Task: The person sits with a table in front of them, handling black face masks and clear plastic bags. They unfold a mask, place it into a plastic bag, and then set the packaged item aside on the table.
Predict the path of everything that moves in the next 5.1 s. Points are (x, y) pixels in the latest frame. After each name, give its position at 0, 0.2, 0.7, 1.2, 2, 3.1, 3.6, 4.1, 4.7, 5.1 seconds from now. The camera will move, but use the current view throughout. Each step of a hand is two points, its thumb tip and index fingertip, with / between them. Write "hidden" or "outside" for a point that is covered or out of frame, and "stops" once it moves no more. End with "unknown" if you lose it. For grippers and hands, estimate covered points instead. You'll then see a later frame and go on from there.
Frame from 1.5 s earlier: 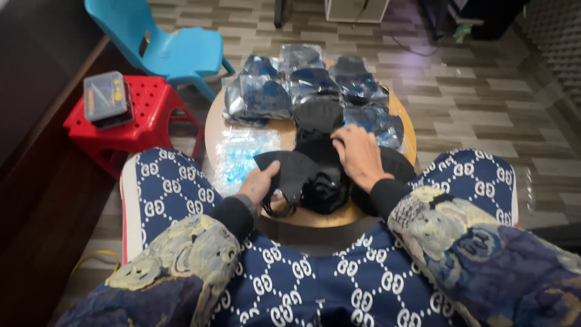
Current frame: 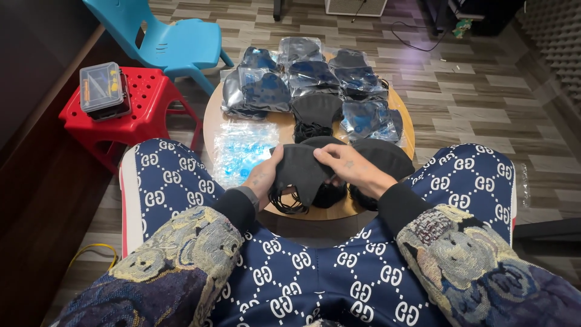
stack of black face masks: (301, 170) (304, 164) (301, 166) (288, 167) (291, 168) (296, 175) (301, 173) (304, 166) (304, 172) (290, 168)
left hand: (286, 140)/(291, 158) (275, 131)/(287, 140) (281, 133)/(294, 140) (282, 153)/(278, 165) (284, 153)/(279, 165) (299, 159)/(297, 163) (292, 141)/(292, 160) (278, 132)/(290, 132) (300, 139)/(305, 155) (289, 152)/(285, 164)
right hand: (314, 152)/(316, 157) (320, 149)/(316, 161) (314, 147)/(310, 160) (325, 156)/(329, 148) (332, 150)/(338, 134) (320, 162)/(324, 161) (321, 160)/(325, 158) (323, 153)/(316, 164) (319, 152)/(313, 162) (317, 148)/(318, 152)

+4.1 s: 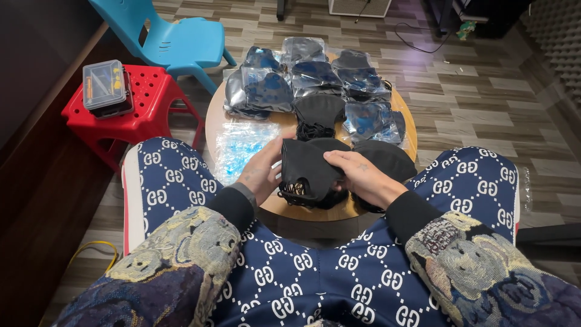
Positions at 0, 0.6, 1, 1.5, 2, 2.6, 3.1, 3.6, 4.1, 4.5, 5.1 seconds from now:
stack of black face masks: (307, 167) (306, 173) (292, 168) (294, 169) (294, 169) (294, 170) (286, 164) (298, 176) (303, 172) (308, 173) (309, 169)
black face mask: hidden hidden hidden (322, 153) (322, 153) (322, 153) (346, 145) (300, 169) hidden hidden hidden
left hand: (281, 133)/(292, 133) (304, 140)/(307, 156) (291, 152)/(287, 165) (288, 152)/(284, 165) (288, 153)/(283, 166) (290, 153)/(284, 166) (281, 150)/(275, 163) (302, 158)/(296, 166) (289, 131)/(299, 154) (303, 147)/(302, 162) (282, 139)/(299, 140)
right hand: (325, 154)/(318, 165) (322, 153)/(316, 163) (319, 149)/(320, 153) (328, 163)/(336, 139) (331, 156)/(339, 139) (332, 154)/(341, 137) (367, 130)/(362, 127) (323, 163)/(323, 159) (324, 163)/(329, 163) (321, 156)/(321, 163) (323, 153)/(314, 166)

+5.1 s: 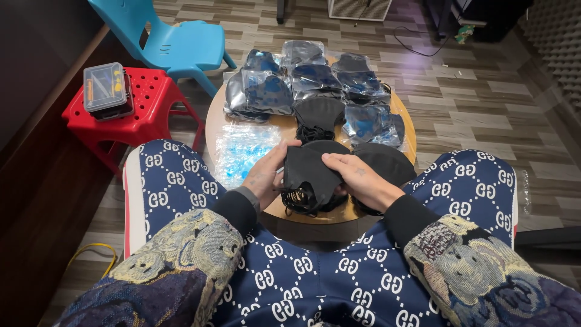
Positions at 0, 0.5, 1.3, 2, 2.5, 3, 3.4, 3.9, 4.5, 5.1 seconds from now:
stack of black face masks: (310, 172) (309, 171) (297, 174) (294, 172) (286, 168) (301, 177) (304, 174) (307, 170) (295, 172) (293, 172)
black face mask: hidden hidden (321, 155) (325, 158) (323, 165) (304, 170) hidden hidden hidden hidden
left hand: (283, 141)/(299, 142) (300, 144)/(307, 154) (288, 162)/(281, 169) (288, 160)/(280, 168) (282, 156)/(275, 162) (305, 156)/(302, 163) (296, 145)/(295, 163) (283, 136)/(295, 136) (290, 160)/(285, 170) (283, 158)/(277, 168)
right hand: (323, 156)/(314, 169) (321, 150)/(317, 162) (328, 168)/(334, 143) (334, 150)/(335, 140) (345, 155)/(344, 145) (322, 168)/(326, 162) (320, 160)/(325, 157) (320, 155)/(314, 168) (323, 158)/(327, 156) (332, 162)/(339, 146)

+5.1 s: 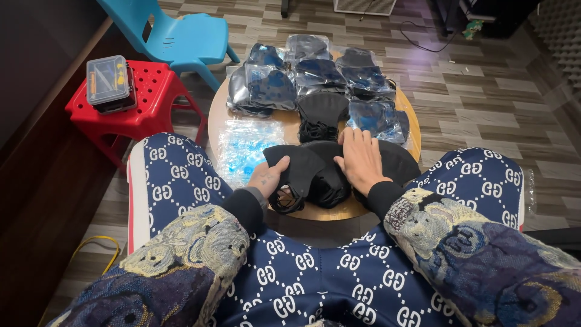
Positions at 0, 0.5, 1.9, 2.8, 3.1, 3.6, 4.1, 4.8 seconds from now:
stack of black face masks: (297, 169) (293, 167) (313, 173) (309, 174) (295, 168) (297, 169) (291, 165) (302, 172)
black face mask: (324, 156) (334, 147) hidden hidden hidden hidden hidden hidden
black face mask: hidden hidden hidden hidden (321, 155) (321, 155) (335, 151) (304, 167)
left hand: (286, 155)/(281, 165) (282, 154)/(276, 163) (306, 144)/(301, 157) (312, 152)/(307, 160) (288, 156)/(279, 163) (286, 156)/(277, 162) (284, 152)/(273, 160) (308, 155)/(301, 159)
right hand: (337, 159)/(344, 143) (349, 139)/(351, 134) (325, 152)/(326, 159) (319, 149)/(318, 160) (328, 156)/(332, 150) (334, 160)/(341, 140) (357, 136)/(354, 133) (323, 156)/(328, 155)

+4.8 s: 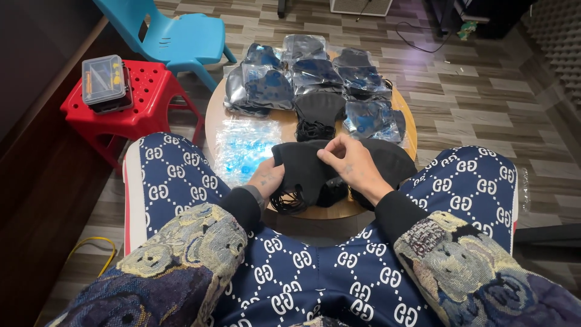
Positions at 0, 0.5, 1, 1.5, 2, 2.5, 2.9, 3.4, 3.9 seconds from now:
stack of black face masks: (298, 171) (305, 171) (307, 162) (307, 166) (312, 165) (319, 157) (318, 156) (317, 159) (343, 131)
clear plastic bag: hidden hidden hidden hidden hidden (251, 153) (251, 152) (251, 154) (293, 174)
left hand: (304, 154)/(297, 158) (303, 143)/(299, 158) (278, 131)/(293, 130) (284, 135)/(294, 136) (294, 155)/(288, 152) (250, 156)/(232, 156) (264, 152)/(251, 157) (268, 140)/(258, 143) (292, 151)/(285, 147)
right hand: (319, 155)/(324, 153) (322, 152)/(328, 152) (322, 146)/(318, 157) (319, 150)/(315, 160) (315, 153)/(318, 157) (325, 149)/(331, 151) (321, 147)/(327, 149) (320, 152)/(321, 152) (347, 120)/(349, 118)

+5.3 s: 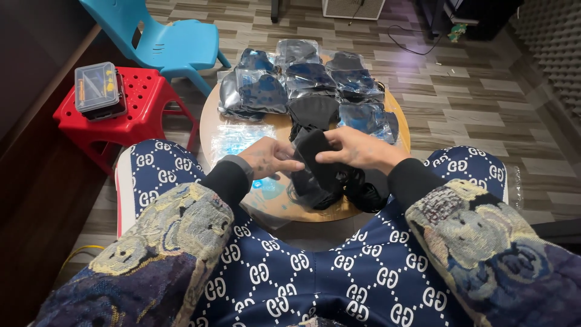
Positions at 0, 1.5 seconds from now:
clear plastic bag: (283, 186) (312, 161)
right hand: (316, 158)/(316, 152) (308, 165)/(318, 169)

